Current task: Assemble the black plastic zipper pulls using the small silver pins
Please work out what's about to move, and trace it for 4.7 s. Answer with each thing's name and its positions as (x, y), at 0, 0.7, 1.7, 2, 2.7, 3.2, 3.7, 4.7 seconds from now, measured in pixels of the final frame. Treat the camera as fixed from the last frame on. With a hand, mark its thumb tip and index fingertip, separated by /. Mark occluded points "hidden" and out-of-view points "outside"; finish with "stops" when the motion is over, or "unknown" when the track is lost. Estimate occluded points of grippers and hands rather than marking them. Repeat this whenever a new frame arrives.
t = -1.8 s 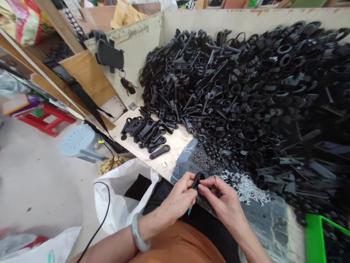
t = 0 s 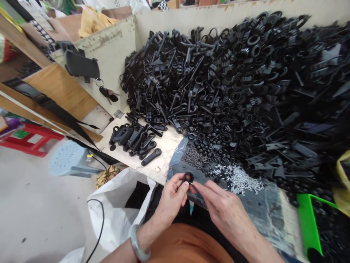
black plastic pull with ring end: (186, 180) (185, 181) (167, 176) (191, 175) (196, 166) (187, 167) (186, 168) (193, 170)
flat black plastic lever piece: hidden hidden hidden hidden (218, 176) (208, 176) (203, 179) (197, 180)
thin silver metal pin tool: (191, 183) (189, 184) (279, 143) (258, 138) hidden hidden hidden hidden
left hand: (191, 180)/(191, 178) (190, 179)/(189, 178) (177, 172)/(170, 165) (202, 171)/(193, 167) (201, 170)/(196, 158) (194, 169)/(189, 160) (190, 166)/(187, 159) (197, 173)/(193, 164)
right hand: (205, 191)/(191, 186) (207, 192)/(191, 184) (286, 153)/(272, 147) (267, 144)/(260, 145) (208, 168)/(202, 163) (197, 170)/(198, 161) (201, 174)/(200, 163) (197, 174)/(201, 180)

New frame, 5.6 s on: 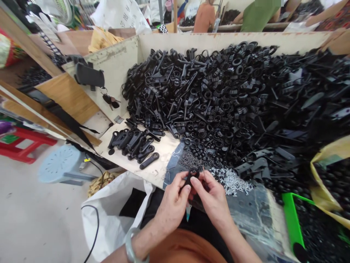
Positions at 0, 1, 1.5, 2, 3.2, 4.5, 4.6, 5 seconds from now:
black plastic pull with ring end: (192, 180) (144, 149) hidden hidden hidden hidden hidden hidden
black plastic pull with ring end: hidden (176, 135) (181, 140) (179, 142) (196, 190) (195, 198) (194, 198) (189, 193)
thin silver metal pin tool: hidden hidden (195, 164) (199, 126) hidden hidden hidden hidden
left hand: (191, 185)/(191, 173) (148, 152)/(149, 147) (182, 159)/(189, 150) (184, 146)/(180, 145) (206, 194)/(208, 186) (198, 200)/(200, 198) (197, 200)/(200, 199) (193, 192)/(198, 191)
right hand: (192, 176)/(193, 185) (178, 138)/(177, 136) (196, 160)/(192, 160) (199, 130)/(200, 129) (207, 194)/(201, 186) (201, 205)/(195, 198) (200, 205)/(195, 199) (201, 198)/(197, 183)

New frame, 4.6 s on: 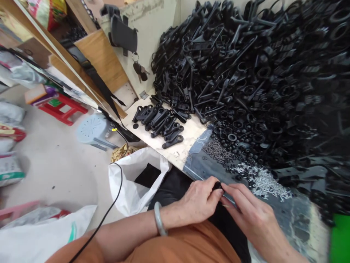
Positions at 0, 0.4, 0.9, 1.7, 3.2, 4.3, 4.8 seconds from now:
black plastic pull with ring end: (217, 186) (211, 180) (212, 183) (203, 178) (201, 160) (209, 167) (212, 173)
thin silver metal pin tool: hidden hidden (226, 179) hidden hidden (246, 169) hidden
left hand: (220, 190)/(223, 190) (218, 181)/(222, 181) (207, 184)/(214, 176) (214, 188)/(209, 183) (220, 162)/(211, 166) (229, 172)/(221, 176) (228, 173)/(216, 176)
right hand: (227, 196)/(219, 188) (228, 189)/(223, 173) (214, 180)/(206, 171) (209, 176)/(201, 168) (229, 166)/(225, 169) (225, 173)/(222, 173) (231, 177)/(228, 176)

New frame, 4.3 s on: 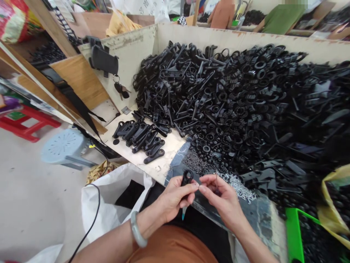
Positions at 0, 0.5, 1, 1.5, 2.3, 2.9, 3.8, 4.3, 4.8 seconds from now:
black plastic pull with ring end: (186, 180) (190, 186) (192, 189) (192, 189) (189, 185) (189, 184) (187, 183) stops
thin silver metal pin tool: (217, 178) hidden hidden hidden hidden (192, 187) (190, 184) hidden hidden
left hand: (202, 184)/(197, 187) (202, 184)/(194, 188) (193, 207)/(194, 196) (189, 204)/(194, 196) (196, 186)/(194, 191) (194, 185)/(193, 191) (194, 182)/(190, 189) stops
right hand: (200, 185)/(199, 184) (205, 188)/(203, 186) (200, 190)/(197, 188) (200, 188)/(199, 201) (202, 194)/(193, 184) (206, 196)/(192, 188) (206, 195)/(193, 185) stops

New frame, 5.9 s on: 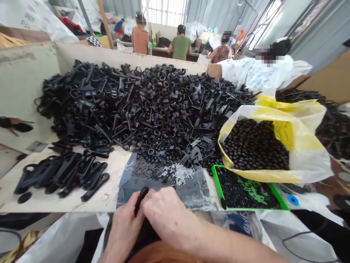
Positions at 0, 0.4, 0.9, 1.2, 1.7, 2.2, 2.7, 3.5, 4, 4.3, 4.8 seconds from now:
black plastic pull with ring end: (141, 199) (143, 193) (128, 189) (137, 188) (130, 185) (130, 185) (134, 188) (138, 184) (115, 187) (101, 190) (90, 179)
flat black plastic lever piece: hidden hidden hidden hidden (145, 188) (138, 189) (137, 191) (140, 189) (118, 193) (104, 196) hidden
left hand: (144, 200)/(146, 195) (135, 193)/(136, 190) (137, 179)/(140, 183) (141, 185)/(146, 178) (128, 178)/(136, 174) (128, 183)/(136, 179) (136, 184)/(141, 181) (141, 185)/(143, 178) (117, 185)/(123, 179) (104, 193)/(109, 186) (92, 182)/(97, 176)
right hand: (151, 208)/(150, 209) (157, 210)/(148, 195) (194, 159)/(187, 155) (189, 159)/(187, 159) (150, 190)/(147, 185) (144, 196)/(142, 189) (145, 199)/(141, 192) (147, 194)/(143, 190) (131, 193)/(130, 182) (104, 204)/(98, 214) (140, 146)/(136, 144)

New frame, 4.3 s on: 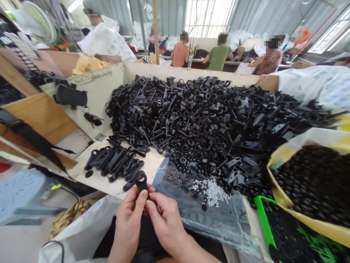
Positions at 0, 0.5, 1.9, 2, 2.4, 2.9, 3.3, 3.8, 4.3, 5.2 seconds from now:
black plastic pull with ring end: (142, 186) (132, 172) hidden hidden hidden hidden hidden hidden hidden hidden
black plastic pull with ring end: hidden hidden (175, 191) (176, 195) (173, 204) (174, 212) (172, 217) (164, 212) (163, 214) (166, 190)
left hand: (145, 189)/(146, 184) (133, 175)/(136, 171) (178, 193)/(184, 191) (178, 198)/(185, 195) (179, 208)/(186, 205) (181, 213)/(187, 210) (171, 223)/(178, 213) (170, 219)/(167, 215) (174, 218)/(169, 217) (161, 193)/(166, 191)
right hand: (146, 201)/(139, 208) (174, 152)/(171, 149) (183, 188)/(178, 187) (183, 192)/(177, 190) (184, 200)/(176, 199) (187, 210)/(178, 201) (174, 216)/(171, 204) (170, 204)/(164, 198) (169, 209)/(162, 203) (185, 188)/(183, 191)

